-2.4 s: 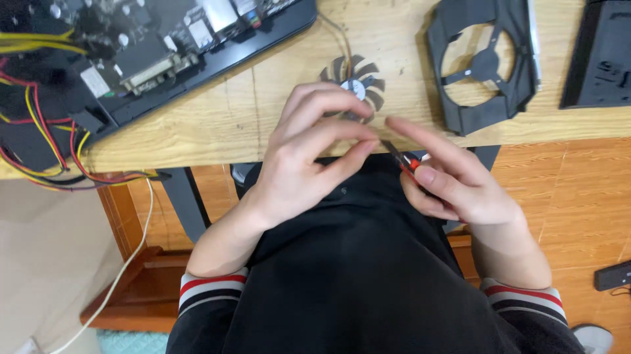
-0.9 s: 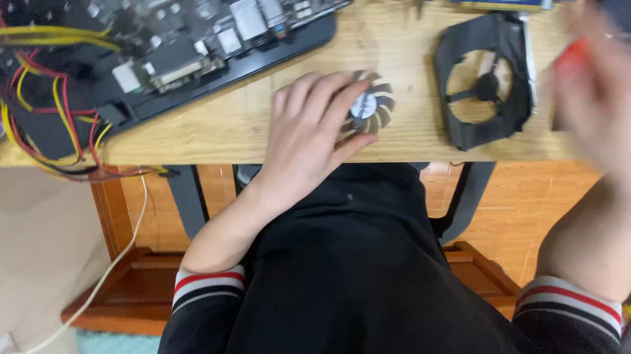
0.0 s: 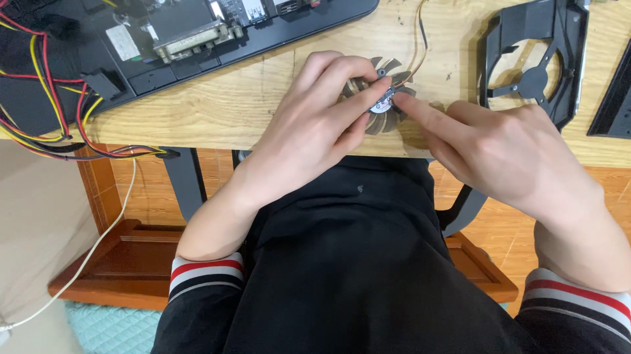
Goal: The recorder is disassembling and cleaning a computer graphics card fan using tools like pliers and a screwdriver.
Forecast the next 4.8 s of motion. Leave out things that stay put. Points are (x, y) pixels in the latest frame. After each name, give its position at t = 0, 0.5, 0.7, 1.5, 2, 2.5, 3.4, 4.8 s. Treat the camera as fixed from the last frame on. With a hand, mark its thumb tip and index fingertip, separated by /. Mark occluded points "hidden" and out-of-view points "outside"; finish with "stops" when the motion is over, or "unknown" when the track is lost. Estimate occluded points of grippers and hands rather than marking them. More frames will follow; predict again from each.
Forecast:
left hand: (369, 118)/(382, 88) (371, 117)/(381, 87) (365, 115)/(383, 84) (375, 114)/(375, 89) (366, 115)/(376, 89) (376, 110)/(378, 91) (373, 113)/(373, 97) (362, 107)/(371, 82)
right hand: (428, 140)/(407, 98) (426, 131)/(400, 88) (427, 129)/(400, 88) (426, 138)/(403, 97) (425, 138)/(398, 96) (423, 132)/(394, 88) (413, 132)/(391, 93) (421, 113)/(399, 81)

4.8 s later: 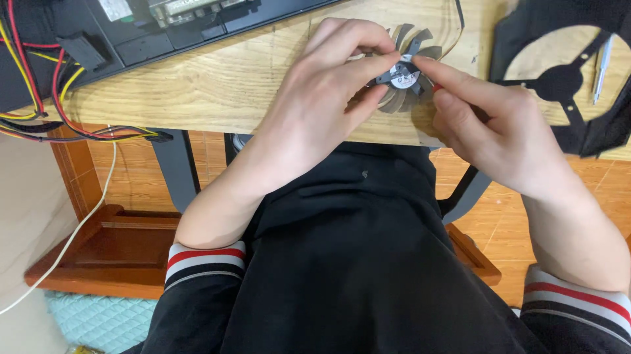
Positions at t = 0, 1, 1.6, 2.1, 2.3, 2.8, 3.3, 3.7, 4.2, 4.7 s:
small translucent graphics card fan: (402, 72) (405, 69) (407, 68) (422, 75) (430, 78) stops
red utility knife: (449, 101) (455, 102) (458, 100) (483, 98) (486, 152) (452, 201) (497, 192) outside outside (588, 169)
half of a round white sticker: (405, 60) (414, 51) (421, 49) (450, 40) (438, 91) (412, 204) (445, 180) hidden hidden hidden
left hand: (379, 92)/(391, 65) (384, 92)/(389, 72) (384, 93)/(387, 74) (419, 118)/(407, 74) (430, 142)/(430, 93) (393, 211)/(401, 201) (435, 190)/(433, 176) (391, 127)/(389, 103) (368, 112)/(368, 85) (387, 143)/(395, 105)
right hand: (442, 102)/(419, 66) (453, 93)/(429, 58) (455, 91)/(430, 58) (484, 102)/(464, 59) (482, 161)/(457, 117) (441, 227)/(419, 167) (451, 189)/(462, 175) outside unknown

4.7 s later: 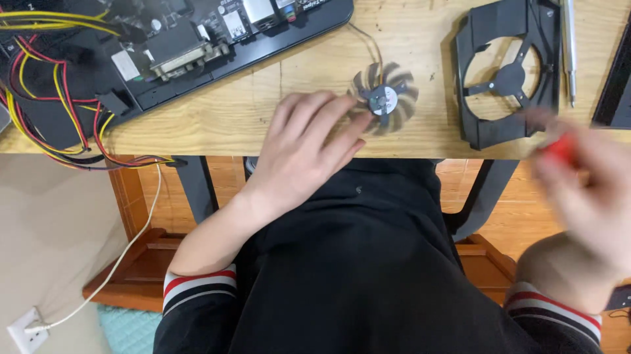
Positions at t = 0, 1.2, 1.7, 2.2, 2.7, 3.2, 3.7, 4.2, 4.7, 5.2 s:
small translucent graphics card fan: (383, 99) (359, 98) (364, 105) (359, 107) (360, 108) (361, 106) (359, 97) stops
red utility knife: (560, 151) (424, 154) (394, 138) hidden hidden hidden hidden hidden hidden hidden
left hand: (363, 144)/(363, 110) (370, 121)/(353, 83) (356, 123)/(358, 90) (353, 123)/(354, 93) (355, 123)/(356, 92) (355, 122)/(357, 92) (354, 117)/(352, 88) stops
right hand: (526, 161)/(528, 139) (410, 157)/(418, 113) (396, 145)/(383, 107) (393, 148)/(372, 109) (399, 143)/(374, 106) (399, 146)/(372, 108) (385, 140)/(364, 103) (383, 138)/(362, 101) (379, 138)/(360, 98) (381, 139)/(359, 96)

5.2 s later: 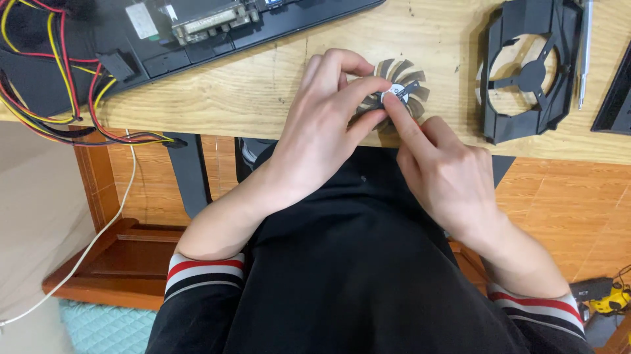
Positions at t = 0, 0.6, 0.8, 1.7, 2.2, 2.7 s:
red utility knife: hidden (416, 119) (424, 120) (458, 125) (471, 184) (526, 160)
half of a round white sticker: (396, 90) (396, 85) (402, 85) (441, 84) (435, 122) (439, 139)
left hand: (382, 117)/(385, 83) (385, 114)/(385, 79) (384, 115)/(385, 81) (388, 113)/(384, 80) (414, 139)/(412, 106) (424, 153)/(424, 137)
right hand: (405, 142)/(391, 96) (421, 124)/(407, 82) (425, 124)/(414, 83) (453, 133)/(448, 91) (472, 165)/(458, 122) (489, 167)/(479, 116)

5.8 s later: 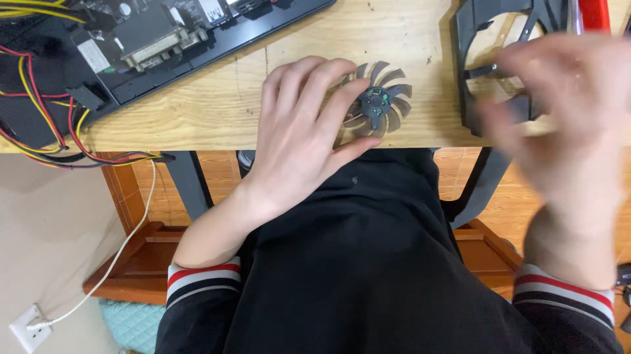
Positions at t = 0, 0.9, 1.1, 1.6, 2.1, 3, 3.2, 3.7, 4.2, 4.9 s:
small translucent graphics card fan: (375, 100) (413, 107) (410, 108) (410, 105) (409, 97) (407, 133) (398, 138) (392, 141) (399, 143) (394, 147)
left hand: (374, 144)/(358, 81) (382, 148)/(369, 89) (382, 148)/(370, 85) (381, 148)/(365, 90) (387, 152)/(373, 97) (386, 186)/(390, 65) (367, 182)/(392, 68) (371, 170)/(405, 65) (376, 200)/(390, 82) (366, 189)/(379, 98)

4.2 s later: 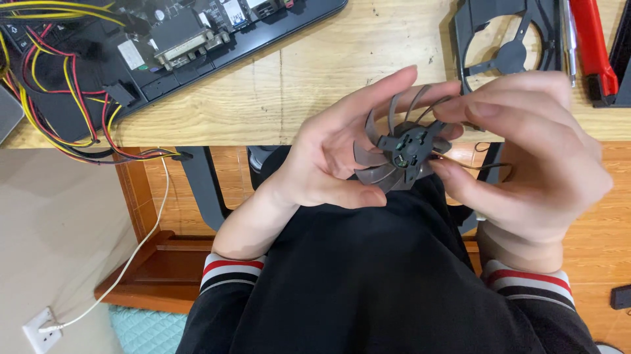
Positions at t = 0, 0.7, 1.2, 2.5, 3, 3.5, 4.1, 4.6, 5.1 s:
small translucent graphics card fan: (406, 144) (401, 148) (400, 149) (398, 132) (398, 131) (383, 103) (388, 90) (420, 92) (423, 89)
left hand: (384, 199)/(397, 85) (374, 189)/(387, 101) (373, 183)/(397, 83) (352, 152)/(395, 77) (363, 153)/(395, 68) (381, 119)/(376, 47) (382, 127)/(381, 62) (404, 138)/(371, 55) (375, 135)/(361, 105)
right hand: (427, 151)/(473, 106) (422, 163)/(473, 116) (422, 170)/(475, 120) (420, 154)/(470, 107) (421, 148)/(462, 105) (409, 129)/(449, 87) (382, 134)/(412, 77) (444, 137)/(433, 128) (456, 125)/(427, 102)

